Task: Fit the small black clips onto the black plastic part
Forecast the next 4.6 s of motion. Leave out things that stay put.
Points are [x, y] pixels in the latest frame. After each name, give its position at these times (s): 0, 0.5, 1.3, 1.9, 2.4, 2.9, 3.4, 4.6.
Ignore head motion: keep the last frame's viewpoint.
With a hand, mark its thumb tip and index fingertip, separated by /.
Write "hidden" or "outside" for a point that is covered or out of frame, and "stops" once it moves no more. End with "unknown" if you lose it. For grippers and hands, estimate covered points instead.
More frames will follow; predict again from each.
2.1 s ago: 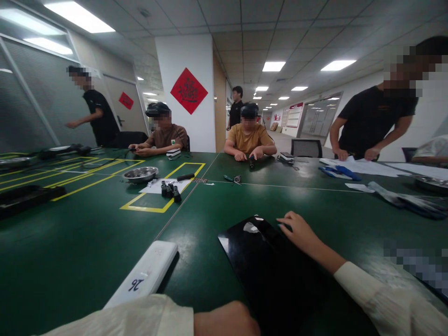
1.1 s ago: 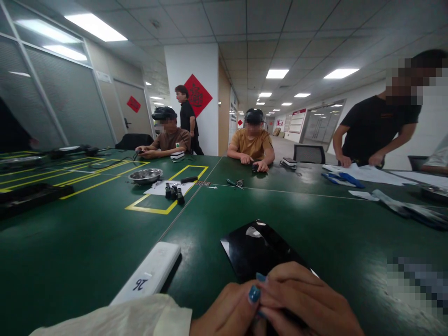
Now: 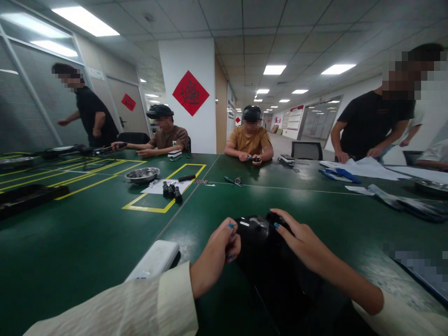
glossy black plastic panel: [272, 264] [285, 242] [272, 244] [260, 246] stops
left hand: [235, 224]/[234, 239] [249, 230]/[246, 246] [253, 229]/[252, 243] [254, 230]/[253, 243] [251, 227]/[249, 248] [253, 229]/[253, 242] [252, 231]/[251, 244] [252, 227]/[246, 248]
right hand: [278, 225]/[271, 212] [294, 237]/[282, 233] [286, 235]/[283, 227] [287, 239]/[281, 227] [286, 239]/[278, 227] [285, 241]/[279, 228] [284, 240]/[279, 229] [284, 247]/[281, 234]

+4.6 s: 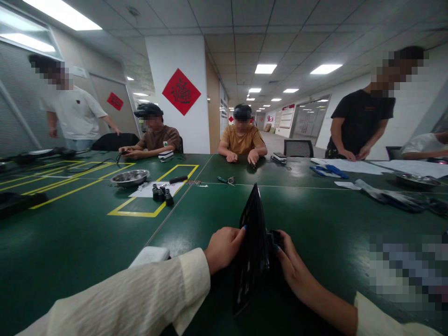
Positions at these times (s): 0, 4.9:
left hand: [245, 228]/[240, 250] [241, 233]/[235, 242]

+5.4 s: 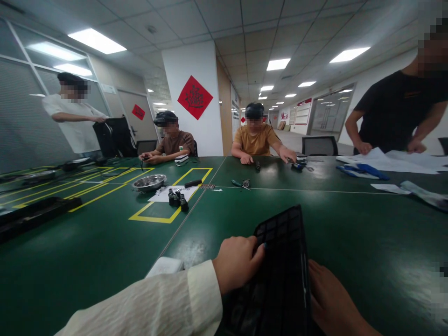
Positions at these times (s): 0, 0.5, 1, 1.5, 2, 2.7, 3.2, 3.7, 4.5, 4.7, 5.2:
right hand: [292, 275]/[287, 276] [288, 301]/[283, 268] stops

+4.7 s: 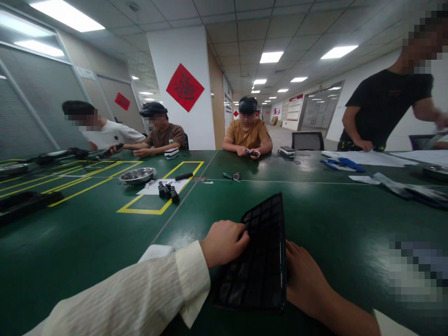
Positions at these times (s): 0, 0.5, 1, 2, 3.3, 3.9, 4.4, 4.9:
right hand: [267, 275]/[267, 248] [266, 276]/[267, 249] [266, 275]/[267, 249] [266, 276]/[266, 250] [265, 274]/[267, 253] stops

